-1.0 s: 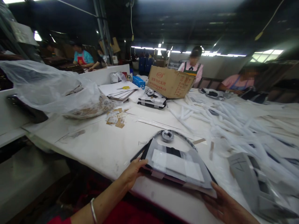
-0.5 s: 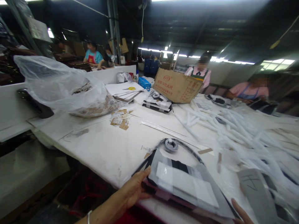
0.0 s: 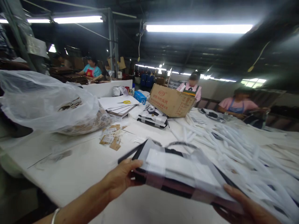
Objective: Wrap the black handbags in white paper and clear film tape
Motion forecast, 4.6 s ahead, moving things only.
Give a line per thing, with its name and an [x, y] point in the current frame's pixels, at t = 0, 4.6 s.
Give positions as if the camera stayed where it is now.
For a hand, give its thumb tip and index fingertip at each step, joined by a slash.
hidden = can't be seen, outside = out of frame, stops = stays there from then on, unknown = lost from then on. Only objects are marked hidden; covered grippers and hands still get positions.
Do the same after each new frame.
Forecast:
paper-wrapped black handbag: [180, 173] [155, 186]

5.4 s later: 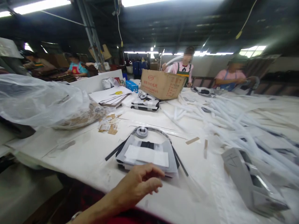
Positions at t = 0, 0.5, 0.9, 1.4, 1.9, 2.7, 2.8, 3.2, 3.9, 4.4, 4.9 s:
paper-wrapped black handbag: [145, 104] [145, 104] [145, 104] [146, 104] [143, 119] stops
folded white paper pad: hidden [152, 121] [146, 102] [129, 100] [125, 108] [150, 117] [151, 117] [150, 117] [149, 117] [148, 116] [142, 113]
left hand: [161, 182]/[163, 178] [150, 117]/[152, 120] [145, 106]/[145, 105] [134, 99]/[133, 101] [130, 108]/[128, 108] [149, 115]/[145, 115] [150, 115]/[146, 115] [151, 116]/[146, 117] [146, 118]/[148, 117] [145, 116]/[144, 114] [137, 109]/[136, 107]

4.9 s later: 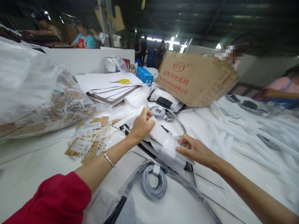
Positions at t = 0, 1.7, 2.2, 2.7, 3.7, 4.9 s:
paper-wrapped black handbag: [156, 144] [156, 144] [156, 144] [156, 144] [156, 141] [150, 133]
folded white paper pad: [160, 134] [148, 129] [149, 128] [147, 129] [152, 133] [151, 127]
left hand: [151, 123]/[150, 118] [139, 125]/[141, 125] [144, 127]/[145, 129] [137, 125]/[140, 125] [142, 119]/[136, 120] [145, 118]/[143, 114]
right hand: [176, 148]/[181, 147] [147, 135]/[149, 131] [145, 132]/[149, 131] [150, 137]/[147, 132] [173, 138]/[170, 141] [165, 149]/[162, 132]

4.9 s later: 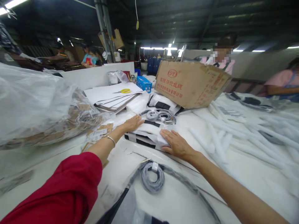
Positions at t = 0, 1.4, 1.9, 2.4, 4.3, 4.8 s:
paper-wrapped black handbag: [135, 215] hidden [152, 108] [152, 128] stops
paper-wrapped black handbag: [149, 134] [149, 142] stops
folded white paper pad: [149, 129] hidden [144, 133] hidden hidden hidden

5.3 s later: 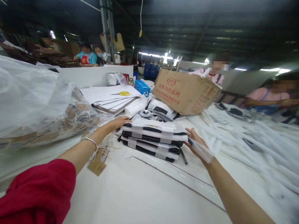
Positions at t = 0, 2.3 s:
paper-wrapped black handbag: [154, 131] [149, 122]

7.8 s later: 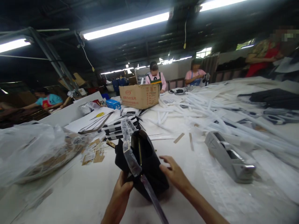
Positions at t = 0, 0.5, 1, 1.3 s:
black handbag with gold clasp: [143, 165] [127, 183] [136, 174] [133, 173]
right hand: [159, 169]/[157, 163] outside/[126, 202] [145, 213]/[143, 180] [158, 162]/[157, 155]

